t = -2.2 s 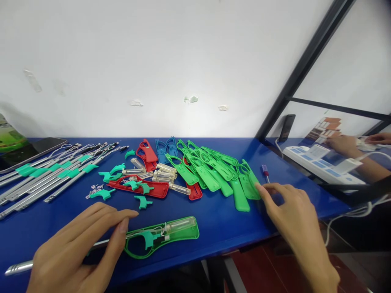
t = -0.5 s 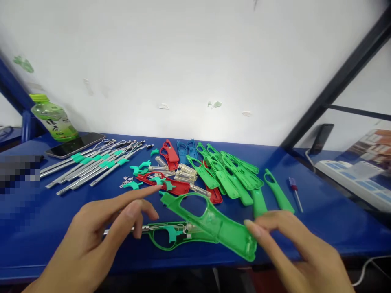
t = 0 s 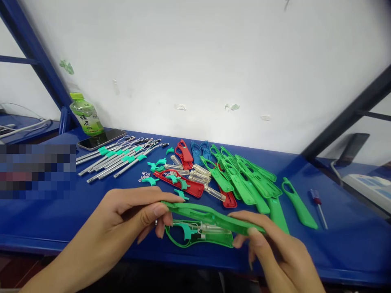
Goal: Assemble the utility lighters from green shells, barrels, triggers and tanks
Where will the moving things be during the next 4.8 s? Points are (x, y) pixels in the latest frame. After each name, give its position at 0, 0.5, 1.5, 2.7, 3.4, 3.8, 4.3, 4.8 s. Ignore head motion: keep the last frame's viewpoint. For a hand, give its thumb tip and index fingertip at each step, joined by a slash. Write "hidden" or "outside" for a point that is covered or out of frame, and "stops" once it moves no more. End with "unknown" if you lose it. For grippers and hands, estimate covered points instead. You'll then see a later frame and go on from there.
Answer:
green lighter body with metal barrel: (195, 234) (195, 234) (196, 234) (197, 235) (204, 237) (213, 243) (213, 245) (217, 235)
green shell cover half: (213, 218) (207, 220) (200, 231) (202, 232) (208, 235) (217, 243) (218, 244) (221, 235)
left hand: (169, 200)/(182, 210) (163, 213)/(173, 203) (160, 224)/(173, 227) (160, 221)/(169, 234) (147, 220)/(158, 226) (167, 226)/(183, 226) (157, 225)/(188, 227) (176, 219)/(190, 217)
right hand: (247, 226)/(230, 222) (238, 226)/(222, 220) (222, 240)/(214, 224) (223, 240)/(214, 223) (216, 245)/(201, 227) (221, 252)/(207, 230) (223, 253)/(207, 231) (229, 238)/(227, 217)

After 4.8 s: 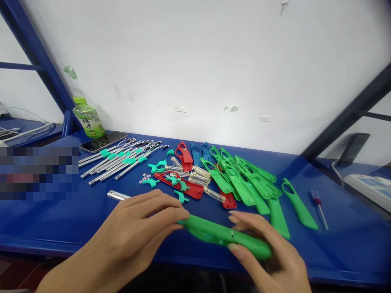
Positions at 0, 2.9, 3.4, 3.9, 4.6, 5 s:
green lighter body with metal barrel: (217, 235) (198, 233) stops
green shell cover half: (221, 235) (203, 232) stops
purple-handled screwdriver: (318, 206) hidden hidden hidden (232, 183) (231, 186)
left hand: (176, 219)/(190, 217) (136, 176)/(133, 185) (134, 173)/(130, 178) (192, 221)/(193, 229) (192, 222)/(190, 232) (195, 224)/(194, 234)

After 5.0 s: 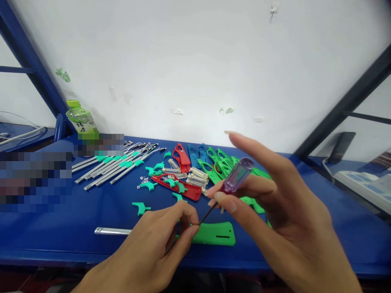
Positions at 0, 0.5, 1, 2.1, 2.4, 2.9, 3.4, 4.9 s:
green lighter body with metal barrel: (202, 234) (187, 230) (189, 227) (186, 229) stops
purple-handled screwdriver: (229, 186) (268, 204) (268, 193) (260, 195) (261, 193) (262, 195) (258, 194) (258, 202)
left hand: (194, 226)/(193, 236) (227, 228)/(231, 235) (232, 219)/(231, 226) (228, 224)/(232, 225) (227, 224)/(232, 223) (227, 224)/(232, 222) (227, 224)/(232, 223) (225, 223)/(233, 225)
right hand: (223, 195)/(224, 138) (268, 196)/(257, 187) (264, 187)/(252, 183) (256, 188)/(251, 188) (256, 188)/(253, 189) (258, 188)/(252, 190) (257, 189)/(249, 191) (255, 197)/(243, 195)

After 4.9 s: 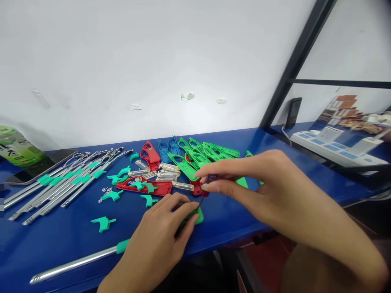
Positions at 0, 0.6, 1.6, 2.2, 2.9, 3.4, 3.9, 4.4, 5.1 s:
purple-handled screwdriver: (208, 186) (211, 180) (209, 185) (208, 187) (206, 190) (207, 196) (206, 197) (206, 193) hidden
right hand: (205, 182)/(193, 183) (185, 177)/(226, 180) (186, 182)/(226, 187) (190, 175)/(228, 182) (193, 172)/(205, 183) (192, 177)/(226, 189) (188, 180)/(230, 190) (196, 177)/(217, 191) (202, 189)/(198, 184)

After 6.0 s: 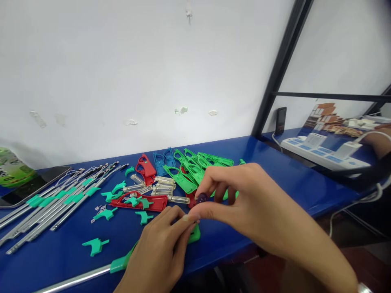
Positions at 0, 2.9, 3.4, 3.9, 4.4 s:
green lighter body with metal barrel: (156, 247) (271, 170) (271, 173) (270, 176) (270, 176)
purple-handled screwdriver: (201, 202) (261, 182) stops
metal barrel with teal collar and wires: (92, 191) (92, 191) (92, 191) (92, 191) (86, 197)
right hand: (189, 206)/(200, 208) (275, 171)/(278, 168) (231, 166)/(232, 163) (231, 169)/(234, 164) (230, 162)/(231, 167)

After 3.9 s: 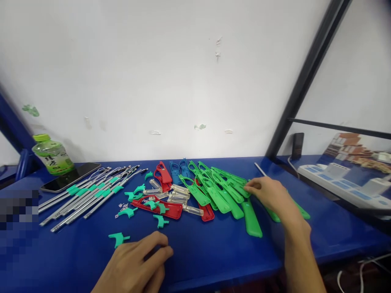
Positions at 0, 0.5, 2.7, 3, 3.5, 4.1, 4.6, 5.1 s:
open green shell half: (234, 183) (230, 178) (179, 269) (178, 270) (181, 270) (180, 269) (179, 270) (176, 269)
metal barrel with teal collar and wires: (117, 190) (113, 193) hidden (117, 270) (113, 286) (112, 285) (115, 286) (110, 284)
left hand: (150, 250)/(172, 250) (96, 203)/(101, 205) unknown
right hand: (244, 188)/(247, 183) (245, 181)/(245, 185) (199, 242)/(196, 256) (199, 242)/(196, 257) (198, 241)/(196, 254) (189, 266)/(190, 259) (183, 267)/(181, 274) (181, 265)/(179, 274)

